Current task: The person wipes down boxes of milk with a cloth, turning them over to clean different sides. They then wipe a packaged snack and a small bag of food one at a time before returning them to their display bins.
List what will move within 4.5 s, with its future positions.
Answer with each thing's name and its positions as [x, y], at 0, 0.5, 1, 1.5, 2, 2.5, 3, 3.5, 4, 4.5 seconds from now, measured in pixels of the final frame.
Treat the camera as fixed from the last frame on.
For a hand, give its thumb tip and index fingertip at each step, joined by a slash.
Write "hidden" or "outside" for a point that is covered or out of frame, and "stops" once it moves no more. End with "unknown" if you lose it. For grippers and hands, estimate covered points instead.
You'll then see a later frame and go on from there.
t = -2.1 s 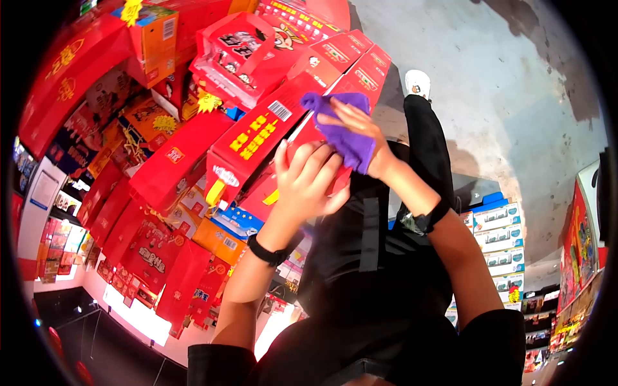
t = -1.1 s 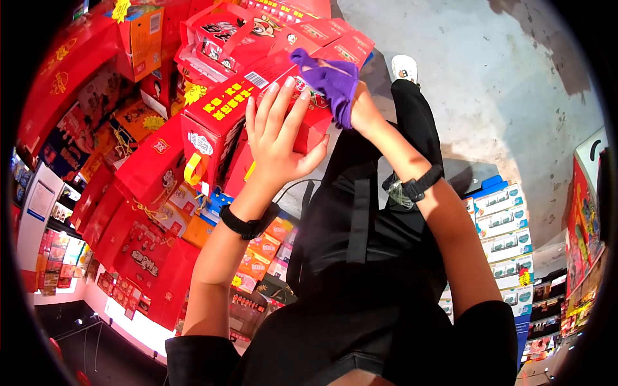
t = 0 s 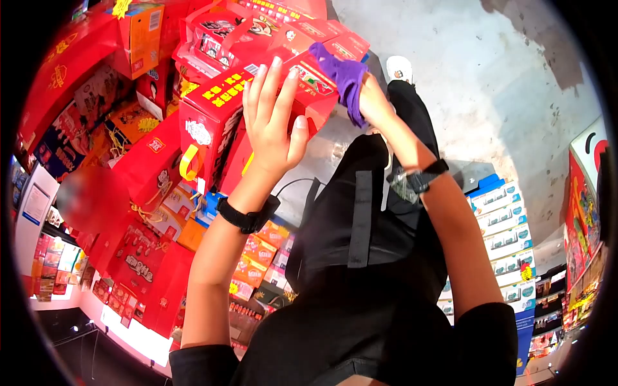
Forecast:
purple cleaning cloth: [346, 77] [423, 217] [494, 326] [466, 371] [469, 383] [491, 382] [470, 378] [489, 379] [467, 372] [500, 371]
left hand: [301, 113]/[296, 70] [302, 112]/[284, 76] [503, 300]/[514, 299] [503, 353]/[503, 356] [498, 379]/[500, 380] [502, 374]/[502, 379] [501, 375]/[502, 375] [502, 376]/[504, 377] [515, 377]/[515, 373] [514, 375]/[515, 371]
right hand: [338, 70]/[328, 64] [405, 207]/[426, 183] [502, 323]/[512, 320] [462, 375]/[467, 375] [475, 383]/[474, 382] [497, 379]/[497, 380] [469, 383]/[470, 380] [495, 377]/[495, 376] [477, 373]/[473, 371] [509, 366]/[512, 367]

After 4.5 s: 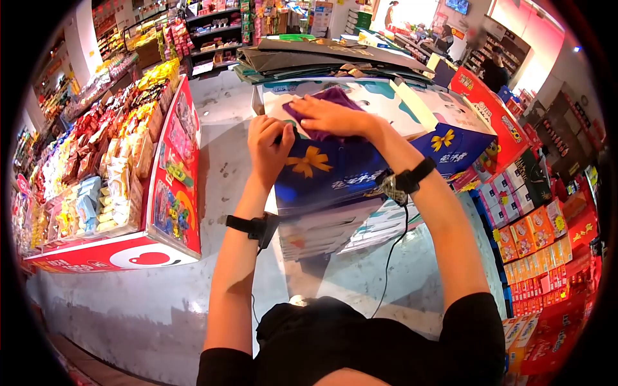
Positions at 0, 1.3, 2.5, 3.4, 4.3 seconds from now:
purple cleaning cloth: [326, 111] [356, 110] [352, 114] [300, 114] [352, 131]
left hand: [287, 123]/[286, 131] [330, 133]/[314, 119] [329, 144]/[323, 127] [322, 142]/[318, 139] [322, 140]/[319, 141]
right hand: [306, 127]/[292, 107] [351, 121]/[340, 104] [354, 124]/[342, 106] [298, 117]/[288, 111] [353, 132]/[345, 119]

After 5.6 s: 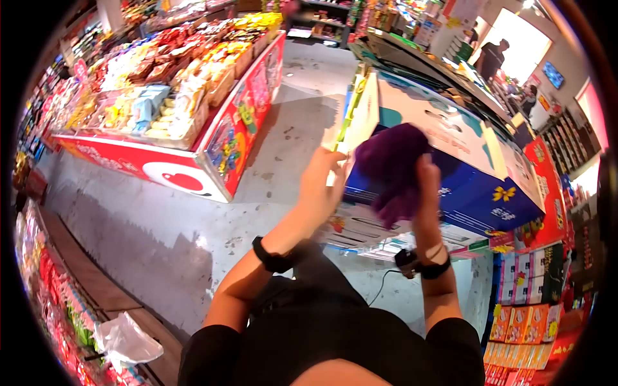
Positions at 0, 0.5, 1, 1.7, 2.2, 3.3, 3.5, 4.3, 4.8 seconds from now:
purple cleaning cloth: [393, 172] [269, 145] [300, 109] [327, 77] [341, 47] [404, 43] [402, 42] [401, 42] [405, 45]
left hand: [343, 167]/[344, 156] [257, 144]/[255, 142] [296, 105]/[297, 99] [315, 70]/[322, 66] [337, 38]/[337, 42] [409, 36]/[412, 36] [405, 40]/[410, 40] [396, 39]/[404, 40] [395, 38]/[402, 43]
right hand: [413, 162]/[402, 162] [280, 126]/[269, 142] [309, 102]/[299, 107] [336, 70]/[330, 73] [347, 41]/[344, 45] [425, 52]/[432, 57] [402, 38]/[411, 40] [392, 38]/[400, 39] [399, 41]/[409, 42]

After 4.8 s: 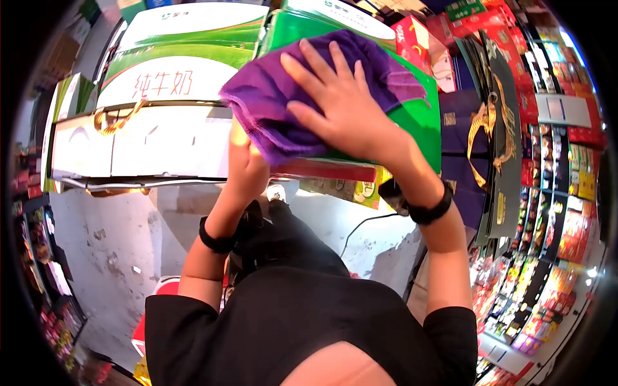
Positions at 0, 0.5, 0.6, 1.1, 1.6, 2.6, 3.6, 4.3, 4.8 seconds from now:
purple cleaning cloth: [319, 95] [395, 136] [396, 114] [404, 131] [407, 125] [403, 116] [403, 165] [288, 166] [372, 174]
left hand: [265, 129]/[269, 95] [338, 150]/[351, 114] [359, 158]/[370, 121] [377, 147]/[388, 117] [386, 142]/[400, 116] [387, 142]/[395, 115] [403, 150]/[404, 125] [308, 124]/[323, 102] [313, 156]/[348, 141]
right hand: [292, 114]/[288, 61] [374, 141]/[378, 104] [380, 106]/[384, 73] [410, 139]/[419, 111] [425, 124]/[433, 103] [425, 126]/[411, 102] [400, 161]/[414, 142] [265, 164]/[266, 145] [371, 149]/[403, 153]

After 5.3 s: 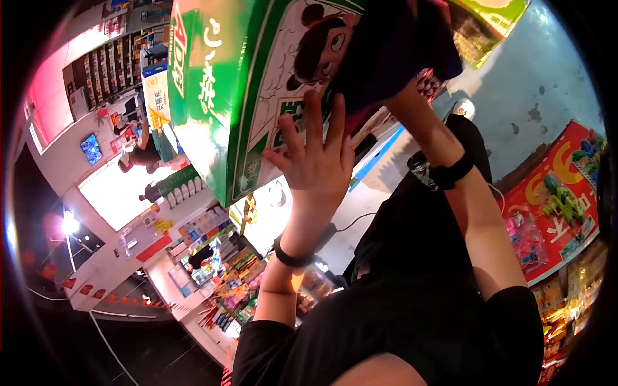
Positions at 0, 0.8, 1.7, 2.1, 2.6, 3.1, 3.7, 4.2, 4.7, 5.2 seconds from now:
purple cleaning cloth: [394, 50] [385, 82] [368, 90] [308, 151] [240, 203] [220, 207] [225, 164] [229, 180] [217, 133] [249, 202]
left hand: [344, 137]/[336, 100] [319, 135]/[321, 126] [304, 159]/[312, 141] [325, 190]/[304, 171] [245, 218]/[246, 211] [254, 207]/[230, 213] [228, 190]/[216, 167] [235, 197]/[219, 172] [215, 140]/[210, 124] [258, 211]/[231, 197]
right hand: [345, 47]/[345, 12] [350, 85]/[344, 55] [323, 118]/[313, 83] [283, 171]/[259, 150] [234, 205]/[214, 196] [220, 208]/[205, 201] [189, 142]/[190, 119] [230, 177]/[200, 162] [200, 148]/[180, 129] [248, 204]/[215, 185]

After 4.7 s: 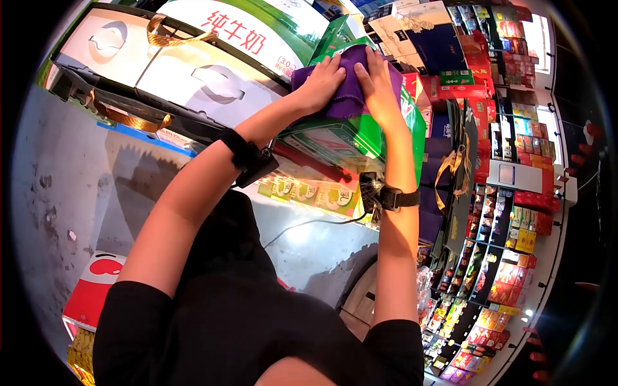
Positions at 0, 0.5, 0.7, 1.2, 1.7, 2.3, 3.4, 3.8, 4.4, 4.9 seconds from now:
purple cleaning cloth: [348, 85] [336, 136] [339, 133] [350, 77] [341, 135] [364, 170] [322, 171] [297, 149] [187, 92] [111, 80]
left hand: [342, 76]/[345, 67] [331, 145]/[330, 106] [332, 134]/[335, 99] [344, 64]/[346, 51] [324, 142]/[318, 107] [364, 184]/[379, 172] [320, 181]/[328, 173] [302, 167]/[313, 147] [170, 103]/[177, 77] [99, 108]/[93, 78]
right hand: [354, 73]/[366, 51] [349, 147]/[364, 120] [354, 138]/[367, 115] [356, 69]/[371, 52] [334, 142]/[350, 120] [358, 176]/[370, 171] [328, 184]/[332, 174] [304, 170]/[313, 151] [186, 107]/[193, 91] [120, 103]/[118, 81]

